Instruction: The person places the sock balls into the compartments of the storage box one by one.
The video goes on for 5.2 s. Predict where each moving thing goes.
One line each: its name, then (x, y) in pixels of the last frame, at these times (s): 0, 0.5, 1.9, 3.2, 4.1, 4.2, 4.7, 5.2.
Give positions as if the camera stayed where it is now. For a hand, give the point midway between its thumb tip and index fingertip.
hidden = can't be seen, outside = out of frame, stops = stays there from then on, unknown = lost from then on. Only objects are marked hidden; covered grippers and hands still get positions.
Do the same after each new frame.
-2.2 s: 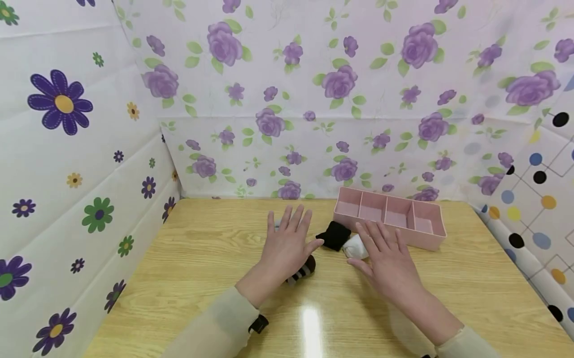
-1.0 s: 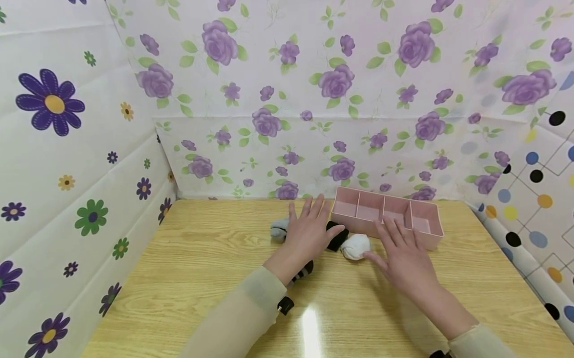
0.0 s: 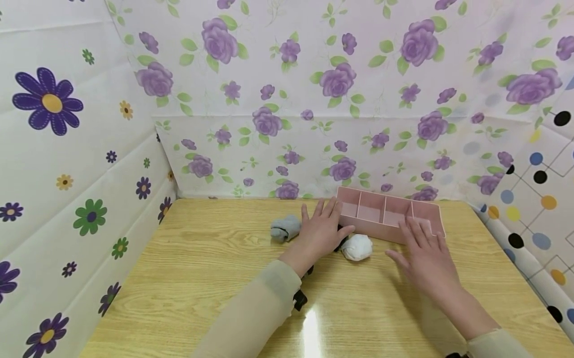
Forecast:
pink four-compartment storage box: (387, 217) (386, 216) (382, 217) (362, 218) (351, 221) stops
right hand: (387, 232) (397, 232) (401, 233) (381, 233) (375, 227) (377, 223) (380, 222) (383, 226)

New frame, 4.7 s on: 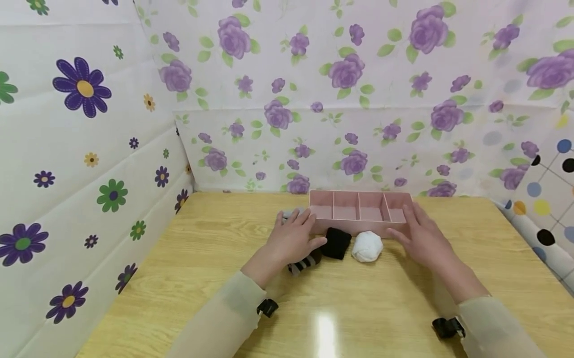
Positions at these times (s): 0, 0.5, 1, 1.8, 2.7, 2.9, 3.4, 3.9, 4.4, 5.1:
light gray sock ball: (290, 218) (290, 218) (290, 218) (295, 222) (296, 224) (296, 223) (292, 219) (291, 203) (309, 197) (318, 197)
left hand: (317, 224) (300, 211) (290, 214) (291, 223) (295, 220) (295, 221) (289, 214) (288, 201) (307, 195) (314, 194)

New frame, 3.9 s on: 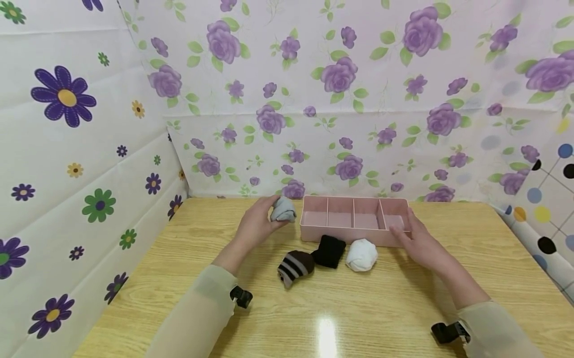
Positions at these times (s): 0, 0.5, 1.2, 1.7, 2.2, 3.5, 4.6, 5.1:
light gray sock ball: (283, 210) (301, 204) (311, 203) (313, 207) (314, 209) (313, 218) stops
left hand: (281, 207) (300, 201) (308, 200) (310, 203) (313, 207) (310, 206) (299, 219) (300, 234)

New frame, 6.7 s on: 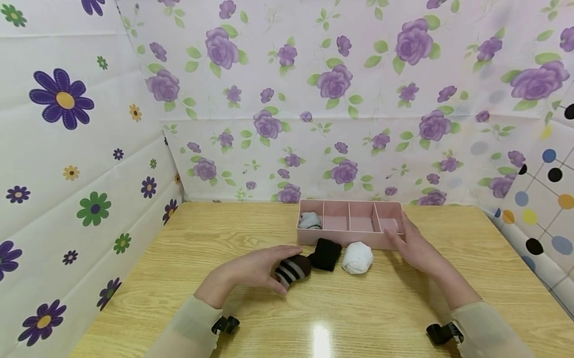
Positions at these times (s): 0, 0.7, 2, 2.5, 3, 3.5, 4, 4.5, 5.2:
brown and gray striped sock ball: (292, 271) (292, 271) (291, 264) (295, 250) (306, 222) (317, 206) (324, 200) (330, 202) (333, 209)
left hand: (291, 268) (291, 268) (290, 260) (294, 247) (304, 221) (316, 204) (322, 199) (328, 201) (329, 206)

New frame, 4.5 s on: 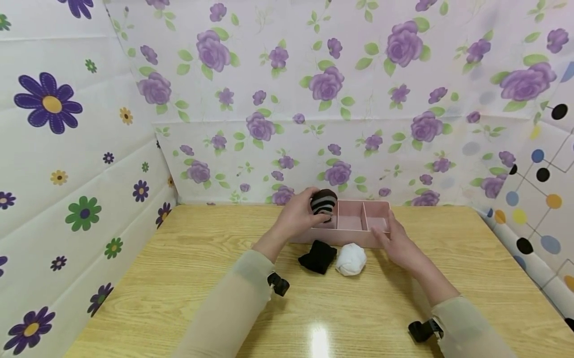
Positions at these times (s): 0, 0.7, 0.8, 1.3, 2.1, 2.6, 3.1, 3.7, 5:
brown and gray striped sock ball: (323, 204) (326, 211) (326, 212) (325, 219) stops
left hand: (321, 202) (323, 208) (323, 208) (324, 209) (326, 212) (324, 223) (324, 241) (325, 256) (319, 254)

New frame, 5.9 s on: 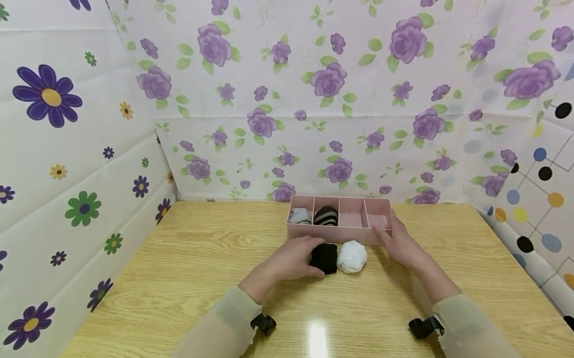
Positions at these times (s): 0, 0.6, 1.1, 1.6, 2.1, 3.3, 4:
black sock ball: (324, 258) (325, 259) (324, 255) (324, 243) (329, 231) (344, 203) (349, 203)
left hand: (320, 255) (320, 255) (320, 250) (321, 239) (325, 227) (339, 200) (343, 200)

